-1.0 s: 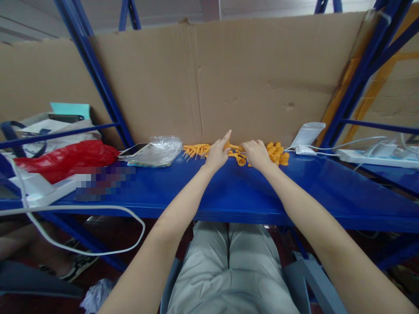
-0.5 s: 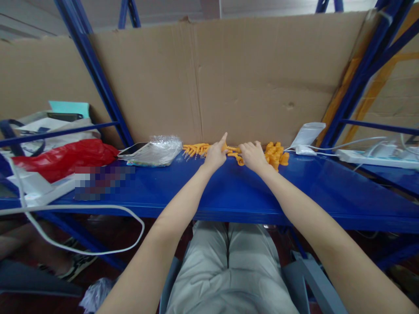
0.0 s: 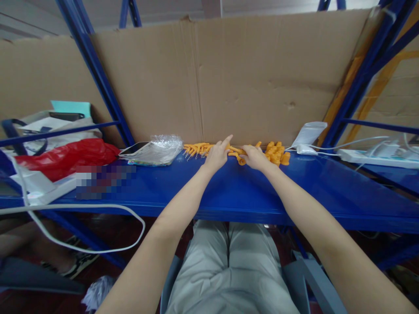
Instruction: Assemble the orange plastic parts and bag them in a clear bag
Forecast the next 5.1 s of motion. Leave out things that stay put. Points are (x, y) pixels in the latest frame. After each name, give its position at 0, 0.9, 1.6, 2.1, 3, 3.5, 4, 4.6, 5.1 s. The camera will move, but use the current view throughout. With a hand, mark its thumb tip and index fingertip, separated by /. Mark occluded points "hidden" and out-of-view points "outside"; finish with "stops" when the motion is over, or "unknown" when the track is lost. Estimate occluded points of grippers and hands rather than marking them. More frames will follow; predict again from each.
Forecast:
orange flared plastic sleeve: (242, 153) (244, 149) (249, 146) (263, 136) (280, 148) (287, 154) (286, 155) stops
left hand: (227, 149)/(231, 135) (227, 151)/(227, 138) (224, 150)/(224, 137) (224, 149)/(222, 136) (226, 150)/(224, 138) (226, 151)/(225, 138) (227, 151)/(226, 138) (230, 153)/(235, 139) (231, 148)/(235, 135)
right hand: (241, 154)/(238, 150) (244, 150)/(241, 147) (246, 149)/(241, 146) (262, 137)/(260, 130) unknown

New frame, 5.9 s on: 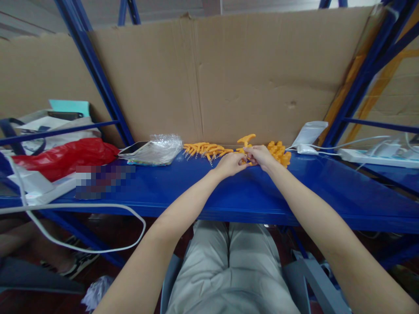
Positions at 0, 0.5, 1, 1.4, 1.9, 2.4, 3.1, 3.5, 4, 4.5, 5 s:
orange T-handle corkscrew: (246, 140) (242, 143) (224, 137) (221, 147) (221, 147) (221, 147) hidden hidden hidden hidden hidden
orange T-handle corkscrew: hidden hidden hidden hidden hidden (228, 151) (225, 150) (223, 146) (222, 142) (222, 142) (226, 141)
orange flared plastic sleeve: hidden hidden hidden hidden (242, 153) (242, 152) (239, 151) (241, 147) (239, 145) (239, 145) (241, 151)
left hand: (246, 164)/(246, 164) (248, 157)/(245, 160) (224, 145)/(223, 149) (215, 153)/(216, 155) (218, 157)/(219, 156) (224, 160)/(226, 159) (224, 155)/(228, 147) (223, 150)/(225, 143) (221, 147)/(225, 137) (219, 147)/(225, 137) (221, 145)/(229, 139)
right hand: (243, 149)/(249, 154) (242, 150)/(243, 155) (242, 160)/(239, 156) (239, 164)/(236, 159) (240, 157)/(237, 154) (242, 154)/(240, 150) (243, 154)/(235, 149) (241, 151)/(239, 144) (241, 144)/(240, 141) (240, 145)/(241, 143) (238, 154)/(237, 151)

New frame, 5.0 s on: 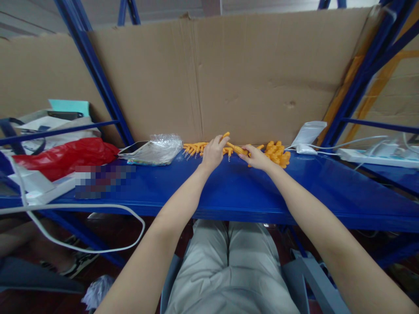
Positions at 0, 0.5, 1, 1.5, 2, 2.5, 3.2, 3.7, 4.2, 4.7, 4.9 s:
orange T-handle corkscrew: (226, 140) (227, 142) (226, 147) (222, 149) (228, 146) (228, 146) (227, 147) (233, 145) (229, 150) stops
left hand: (221, 145)/(229, 139) (222, 147)/(231, 141) (224, 150)/(228, 145) (224, 160)/(223, 152) (228, 151)/(229, 148) (230, 152)/(229, 148) (232, 154)/(228, 149) (232, 152)/(232, 147) (234, 155)/(230, 150) (230, 154)/(228, 150) (228, 154)/(227, 150)
right hand: (237, 154)/(237, 151) (235, 155)/(234, 153) (239, 152)/(238, 149) (240, 154)/(236, 154) (239, 155)/(237, 151) (242, 153)/(241, 150) (245, 152)/(242, 149) (242, 153)/(246, 153) (244, 155)/(246, 154) (240, 155)/(243, 150) (238, 155)/(242, 151)

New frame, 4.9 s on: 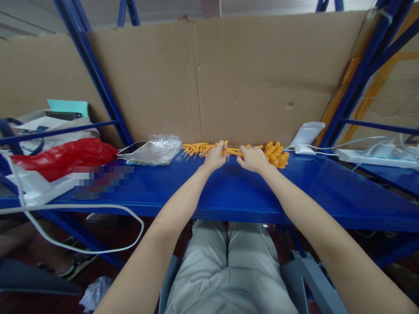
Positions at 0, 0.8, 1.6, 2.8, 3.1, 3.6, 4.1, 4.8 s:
orange flared plastic sleeve: (240, 153) (239, 152) (241, 151) (256, 154) (255, 157) (256, 158) hidden hidden
right hand: (237, 155)/(241, 152) (238, 156)/(239, 152) (241, 153)/(237, 150) (253, 157)/(253, 156) (252, 160)/(251, 156) (255, 158)/(251, 156) (241, 153)/(238, 156) (232, 161)/(236, 164)

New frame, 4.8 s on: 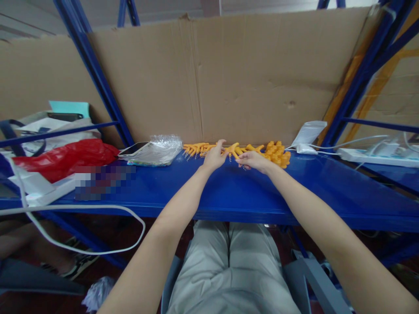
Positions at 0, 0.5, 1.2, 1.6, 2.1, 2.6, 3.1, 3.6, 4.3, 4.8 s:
orange T-handle corkscrew: (232, 149) (228, 144) (222, 150) (224, 150) (224, 150) hidden hidden hidden hidden hidden
orange T-handle corkscrew: hidden hidden hidden hidden hidden hidden (235, 149) (224, 148) (214, 144) (218, 148)
orange flared plastic sleeve: hidden hidden hidden hidden hidden (235, 136) (249, 135) (240, 138) (230, 148) (234, 149)
left hand: (227, 153)/(227, 142) (216, 152)/(215, 145) (216, 153)/(217, 146) (217, 153)/(218, 146) (217, 153)/(218, 147) (231, 153)/(230, 148) (236, 155)/(234, 146) (226, 151)/(224, 145) (213, 148)/(217, 141) (217, 153)/(218, 147)
right hand: (233, 161)/(237, 164) (228, 150)/(226, 150) (228, 149)/(227, 143) (244, 154)/(244, 150) (243, 156)/(242, 152) (237, 143)/(238, 143) (237, 139)/(237, 138) (234, 137)/(232, 139) (232, 146)/(232, 151) (236, 154)/(234, 148)

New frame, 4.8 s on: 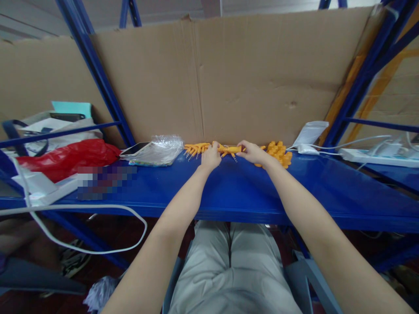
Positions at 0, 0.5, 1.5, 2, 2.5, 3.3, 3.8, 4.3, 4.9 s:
orange flared plastic sleeve: (236, 149) (237, 149) (239, 153) (247, 150) (252, 155) hidden hidden hidden hidden
right hand: (238, 154)/(236, 149) (235, 153)/(234, 149) (236, 157)/(234, 153) (244, 153)/(243, 150) (251, 157)/(246, 153) (242, 149)/(237, 151) (232, 157)/(222, 156) (229, 157)/(220, 158) (235, 153)/(230, 150)

